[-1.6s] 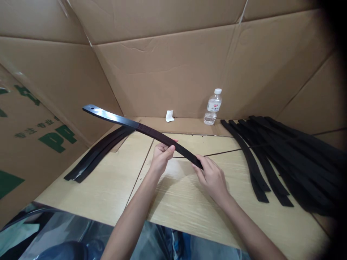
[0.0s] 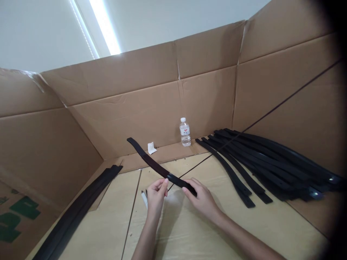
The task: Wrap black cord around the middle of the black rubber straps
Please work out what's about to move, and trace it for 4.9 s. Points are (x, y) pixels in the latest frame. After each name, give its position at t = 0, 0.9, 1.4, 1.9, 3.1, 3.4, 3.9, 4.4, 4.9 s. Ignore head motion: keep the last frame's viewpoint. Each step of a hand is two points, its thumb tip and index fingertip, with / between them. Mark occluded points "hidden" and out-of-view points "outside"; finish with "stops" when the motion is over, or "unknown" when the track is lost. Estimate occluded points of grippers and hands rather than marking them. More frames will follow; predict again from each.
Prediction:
thin black cord: (217, 152) (214, 161) (214, 162) (211, 158) (211, 159) (212, 162) (214, 167) (213, 168) (211, 161)
left hand: (169, 179)/(169, 184) (173, 180)/(172, 186) (168, 178)/(168, 184) (171, 179)/(168, 186) (168, 184)/(167, 185) (169, 184)/(168, 185) (169, 178)/(166, 187) (168, 180)/(165, 191) (171, 180)/(167, 189)
right hand: (185, 188)/(180, 183) (188, 190)/(183, 185) (183, 192)/(182, 190) (187, 193)/(187, 192) (183, 191)/(183, 189) (185, 190)/(184, 187) (183, 192)/(184, 193) (181, 192)/(185, 200) (185, 191)/(186, 194)

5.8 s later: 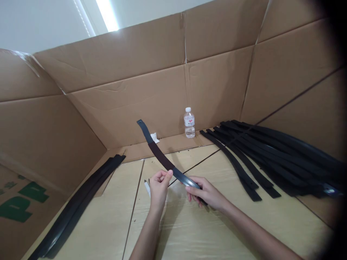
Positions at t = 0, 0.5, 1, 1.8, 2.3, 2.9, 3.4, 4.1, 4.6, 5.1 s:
thin black cord: (217, 152) (220, 156) (219, 157) (218, 156) (218, 157) (218, 157) (220, 157) (225, 170) (225, 166) (224, 164)
left hand: (172, 170)/(168, 180) (175, 170)/(173, 178) (173, 171)/(170, 179) (175, 172)/(171, 179) (174, 172)/(169, 182) (175, 171)/(172, 179) (175, 172)/(175, 175) (177, 173)/(178, 175) (177, 174)/(177, 177) (177, 173)/(178, 178)
right hand: (185, 189)/(184, 189) (188, 185)/(181, 182) (185, 189)/(186, 191) (187, 183)/(184, 181) (187, 184)/(185, 178) (188, 184)/(184, 179) (189, 183)/(184, 178) (188, 185)/(182, 180) (188, 185)/(187, 182) (191, 176)/(184, 180)

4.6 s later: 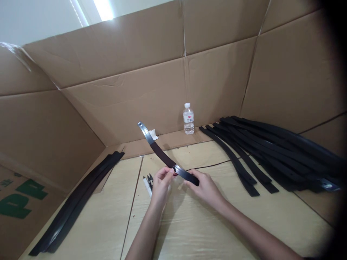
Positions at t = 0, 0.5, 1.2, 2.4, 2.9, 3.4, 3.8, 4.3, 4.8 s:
curved black rubber strap: (163, 156) (164, 154) (161, 154) (159, 159) (148, 159) (132, 161) (152, 154) (176, 156) (172, 154)
thin black cord: (223, 162) (222, 160) (219, 152) (220, 152) (222, 162) (223, 170) (235, 160) (234, 169) (227, 166)
left hand: (175, 170)/(175, 174) (175, 170)/(176, 175) (173, 170)/(172, 175) (174, 170)/(174, 170) (165, 168)/(165, 167) (153, 164)/(153, 164) (169, 167)/(168, 165) (181, 173)/(177, 161) (174, 174)/(169, 156)
right hand: (186, 181)/(185, 178) (189, 172)/(182, 176) (183, 177)/(177, 179) (180, 186)/(178, 171) (187, 172)/(185, 187) (198, 166)/(195, 191) (224, 147)/(203, 146) (205, 158)/(197, 150) (201, 162)/(206, 167)

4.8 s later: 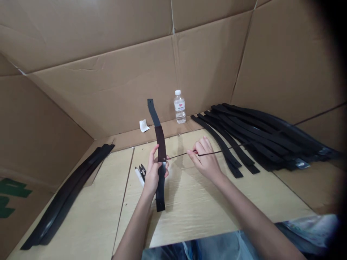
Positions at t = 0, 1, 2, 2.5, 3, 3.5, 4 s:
curved black rubber strap: (161, 144) (153, 145) (104, 153) (107, 151) (131, 140) (130, 149) (140, 148)
thin black cord: (214, 152) (211, 148) (198, 168) (199, 166) (208, 162) (203, 158) (206, 157)
black thread snips: (143, 173) (143, 173) (143, 173) (143, 178) (167, 161) (157, 168) (158, 168)
left hand: (163, 163)/(158, 146) (156, 160)/(152, 146) (112, 171)/(107, 152) (116, 172)/(109, 151) (138, 153)/(131, 142) (136, 157)/(133, 147) (145, 159)/(145, 148)
right hand: (189, 150)/(194, 154) (186, 154)/(189, 159) (144, 179)/(148, 171) (144, 179)/(144, 176) (164, 158)/(166, 162) (153, 170)/(157, 170) (154, 167)/(152, 170)

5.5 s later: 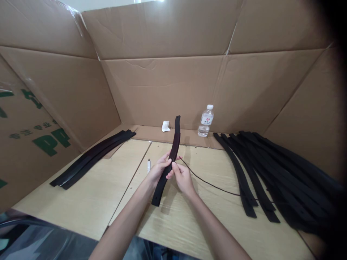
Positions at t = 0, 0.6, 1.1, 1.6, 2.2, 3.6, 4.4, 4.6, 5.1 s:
curved black rubber strap: (175, 149) (156, 142) (139, 138) (139, 137) (139, 138) (146, 140) stops
thin black cord: (225, 191) (251, 210) stops
black thread snips: (176, 168) (183, 164) (178, 167) (179, 167) (183, 172) stops
white glue tube: (149, 166) hidden hidden hidden hidden (159, 160) (159, 159) (160, 158) (164, 157)
left hand: (173, 160)/(175, 151) (161, 151)/(158, 141) (147, 147)/(138, 139) (147, 148)/(139, 139) (147, 148)/(141, 139) (153, 148)/(151, 141) (152, 149)/(154, 141) (154, 148)/(155, 141) (155, 149)/(153, 142)
right hand: (173, 163)/(170, 175) (181, 163)/(183, 163) (178, 168)/(179, 168) (179, 169)/(178, 166) (159, 183)/(156, 180) (167, 174)/(164, 161) (167, 173)/(163, 162) (168, 173)/(164, 162) (170, 172)/(168, 161)

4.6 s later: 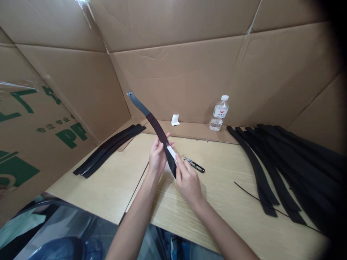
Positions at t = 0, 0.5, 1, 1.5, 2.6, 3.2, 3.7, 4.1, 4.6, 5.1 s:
curved black rubber strap: (159, 131) (158, 131) (157, 131) (157, 131) (158, 128) (158, 128) (159, 127) (161, 126) (167, 126) (166, 126)
left hand: (166, 142)/(166, 134) (166, 143)/(164, 136) (166, 143)/(161, 135) (165, 142)/(162, 134) (165, 143)/(161, 131) (166, 143)/(161, 131) (166, 143)/(161, 131) (169, 144)/(163, 131) (174, 145)/(168, 132) (172, 145)/(166, 132)

